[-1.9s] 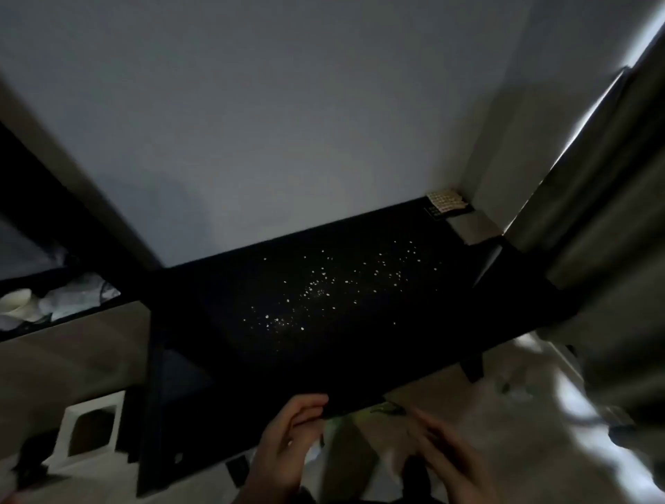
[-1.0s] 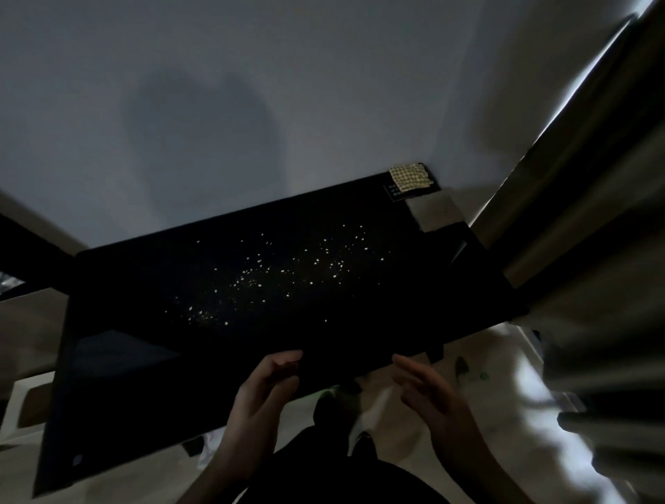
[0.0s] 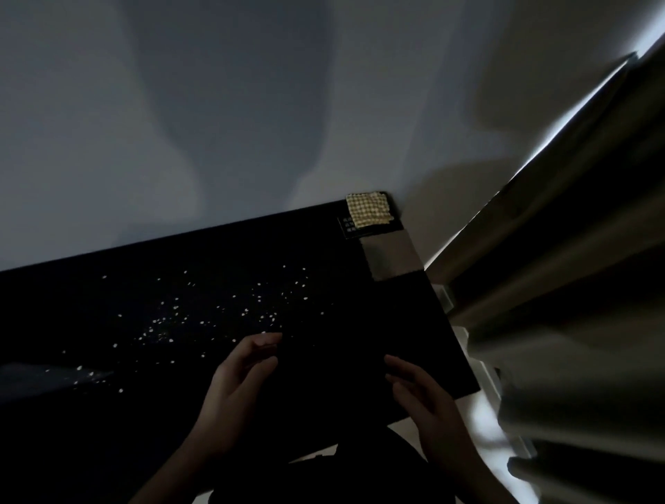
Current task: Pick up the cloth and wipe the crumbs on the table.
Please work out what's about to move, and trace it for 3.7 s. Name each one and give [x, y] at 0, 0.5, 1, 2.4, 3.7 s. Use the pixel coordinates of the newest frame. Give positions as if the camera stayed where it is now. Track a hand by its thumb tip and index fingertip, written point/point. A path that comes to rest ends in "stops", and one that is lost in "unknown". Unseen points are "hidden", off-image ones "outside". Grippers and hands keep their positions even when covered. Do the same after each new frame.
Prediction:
grey cloth: [392, 255] [392, 255] [383, 248] [198, 447] outside
left hand: [273, 358]/[284, 340] [317, 327]/[323, 314] [303, 334]/[308, 323] outside/[45, 488] outside
right hand: [395, 394]/[386, 369] [420, 290]/[412, 275] [366, 262]/[383, 233] [180, 439]/[209, 407] outside

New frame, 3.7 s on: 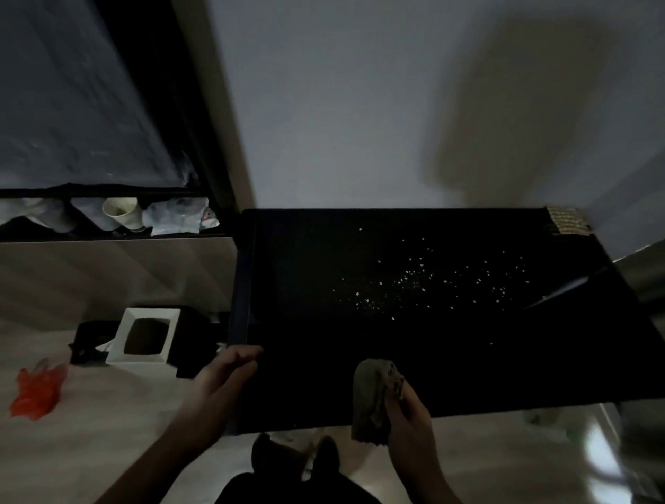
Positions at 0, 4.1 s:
grey cloth: [374, 399] [386, 329]
left hand: [253, 365]/[263, 355] outside
right hand: [388, 394]/[377, 369] [399, 339]/[395, 319]

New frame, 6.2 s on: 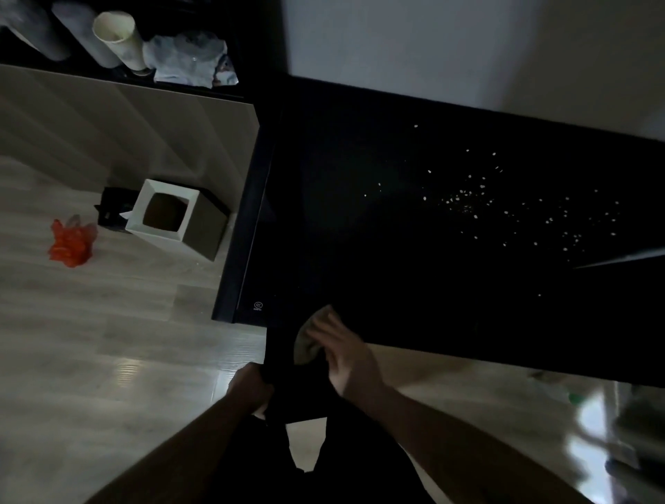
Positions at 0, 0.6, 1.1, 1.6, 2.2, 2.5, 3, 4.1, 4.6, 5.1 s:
grey cloth: [314, 334] [389, 176] [326, 243] [306, 289] [295, 320] [352, 330] [478, 193] [393, 152] [365, 318] [403, 194]
black tray: [303, 382] [312, 371] [308, 368] [298, 370] [282, 377] [305, 383] [348, 376] [356, 377] [356, 384] [364, 379]
left hand: [270, 387]/[270, 392] [262, 387]/[264, 391] [260, 384]/[260, 387] [249, 383]/[253, 384] [240, 383]/[246, 385] [244, 392]/[252, 390] [295, 389]/[296, 396] [319, 392]/[318, 393] [316, 403]/[322, 405] [322, 397]/[326, 399]
right hand: [329, 348]/[309, 327] [402, 188]/[397, 170] [335, 259]/[325, 240] [325, 298]/[312, 276] [302, 344]/[291, 316] [370, 350]/[355, 322] [493, 213]/[484, 191] [404, 168]/[389, 152] [381, 323]/[360, 310] [405, 215]/[399, 192]

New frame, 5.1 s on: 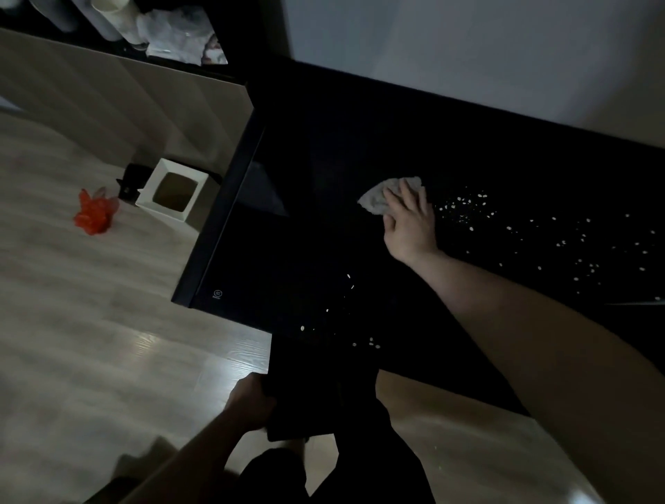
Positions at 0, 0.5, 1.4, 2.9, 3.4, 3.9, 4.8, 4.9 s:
grey cloth: [391, 194] [291, 380] [341, 378] [491, 249] [461, 241] [392, 378] [421, 239] [404, 284]
black tray: [320, 389] [312, 402] [317, 410] [389, 405] [386, 401] [378, 416] [384, 401] [385, 402]
left hand: [271, 399]/[273, 403] [265, 407]/[262, 415] [277, 408]/[277, 414] [347, 423]/[349, 427] [340, 414]/[343, 413] [339, 425]/[341, 426] [337, 414]/[343, 415] [338, 412]/[343, 414]
right hand: [389, 217]/[387, 192] [311, 391]/[285, 370] [361, 394]/[343, 368] [509, 271]/[500, 243] [464, 265]/[459, 237] [414, 390]/[393, 365] [440, 258]/[419, 240] [425, 299]/[402, 284]

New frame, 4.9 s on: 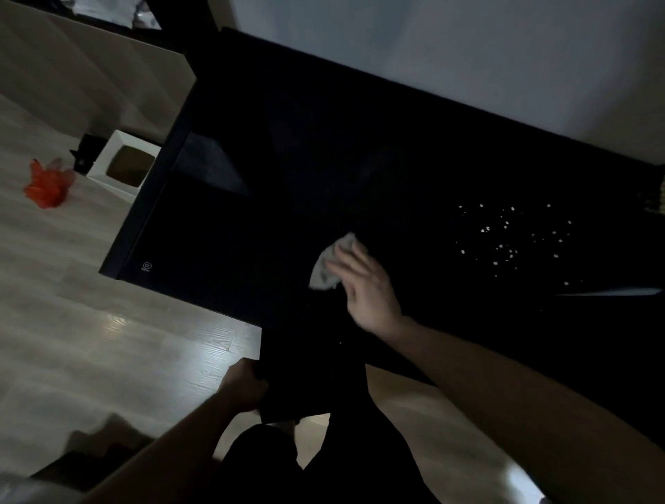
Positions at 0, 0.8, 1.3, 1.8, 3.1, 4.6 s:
grey cloth: [331, 262] [384, 143] [311, 306] [358, 287] [545, 268] [439, 394]
black tray: [311, 374] [306, 370] [306, 378] [310, 389] [396, 407] [415, 422]
left hand: [264, 383]/[268, 385] [258, 387]/[264, 387] [262, 390]/[268, 389] [259, 399]/[259, 405] [353, 429]/[345, 425] [383, 441]/[376, 438]
right hand: [350, 276]/[330, 262] [388, 159]/[383, 137] [328, 320]/[306, 302] [377, 304]/[366, 281] [550, 287]/[543, 263] [458, 406]/[432, 389]

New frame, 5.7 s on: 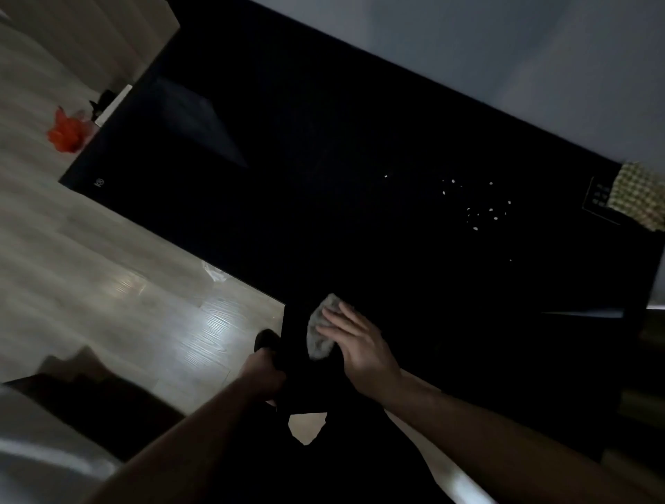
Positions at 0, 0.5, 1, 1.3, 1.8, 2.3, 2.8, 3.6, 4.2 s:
grey cloth: [325, 326] [395, 151] [342, 219] [320, 334] [486, 250] [478, 224] [350, 356] [483, 171] [378, 306]
black tray: [322, 369] [332, 358] [331, 357] [317, 363] [325, 358] [338, 366] [344, 383] [362, 374] [373, 387]
white crumbs: [475, 205] [475, 205] [475, 205] [475, 205] [475, 205] [475, 205] [475, 205] [446, 183] hidden
left hand: [282, 374]/[280, 371] [281, 372]/[283, 371] [277, 374]/[283, 373] [286, 363]/[285, 364] [277, 364]/[280, 364] [282, 383]/[291, 385] [302, 397]/[309, 400] [313, 403]/[317, 402] [326, 412]/[327, 412]
right hand: [339, 338]/[318, 322] [409, 166]/[401, 144] [356, 238]/[342, 221] [341, 343]/[317, 330] [499, 273]/[495, 247] [478, 252]/[474, 226] [374, 362]/[345, 344] [478, 195]/[474, 170] [399, 312]/[373, 297]

